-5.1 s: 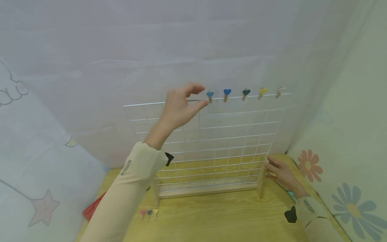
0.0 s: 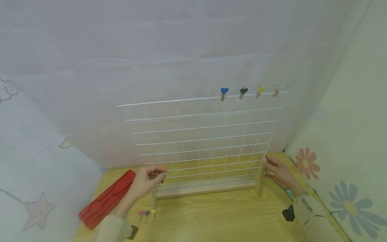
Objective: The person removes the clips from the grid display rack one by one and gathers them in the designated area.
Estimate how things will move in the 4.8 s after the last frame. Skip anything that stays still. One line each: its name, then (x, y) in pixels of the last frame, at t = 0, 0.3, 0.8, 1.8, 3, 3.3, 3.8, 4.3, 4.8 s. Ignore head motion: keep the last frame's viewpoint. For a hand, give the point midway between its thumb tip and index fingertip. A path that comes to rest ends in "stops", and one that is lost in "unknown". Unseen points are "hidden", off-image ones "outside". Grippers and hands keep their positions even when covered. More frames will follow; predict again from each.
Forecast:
light blue heart clip: (163, 178) (153, 188) (132, 205) (131, 216) stops
left hand: (162, 174) (149, 188) (130, 201) (126, 212) (128, 214) (128, 213) (124, 211) (136, 199) (157, 186)

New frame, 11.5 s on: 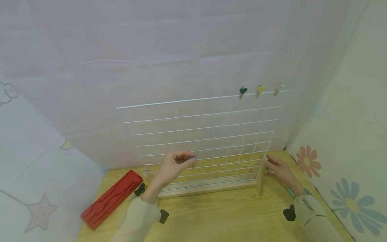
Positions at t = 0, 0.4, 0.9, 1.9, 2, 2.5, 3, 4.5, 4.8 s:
dark blue heart clip: (193, 161) (180, 170) (169, 180) (151, 211) (151, 213) hidden hidden (153, 225) (153, 225)
left hand: (191, 160) (178, 168) (166, 178) (146, 208) (146, 211) (149, 221) (150, 223) (163, 191) (176, 172)

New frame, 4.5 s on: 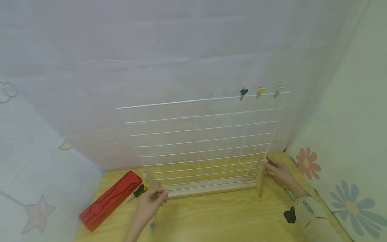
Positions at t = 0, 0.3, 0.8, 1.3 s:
left hand: (162, 192) (175, 173) (198, 149) (217, 126)

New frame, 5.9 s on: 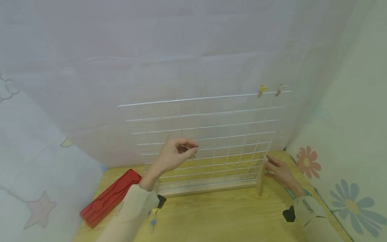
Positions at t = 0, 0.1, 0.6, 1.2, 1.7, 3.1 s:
dark green heart clip: (195, 152) (193, 156) (181, 173) (166, 193) (149, 204) hidden
left hand: (193, 149) (191, 154) (179, 171) (163, 190) (147, 199) (142, 225)

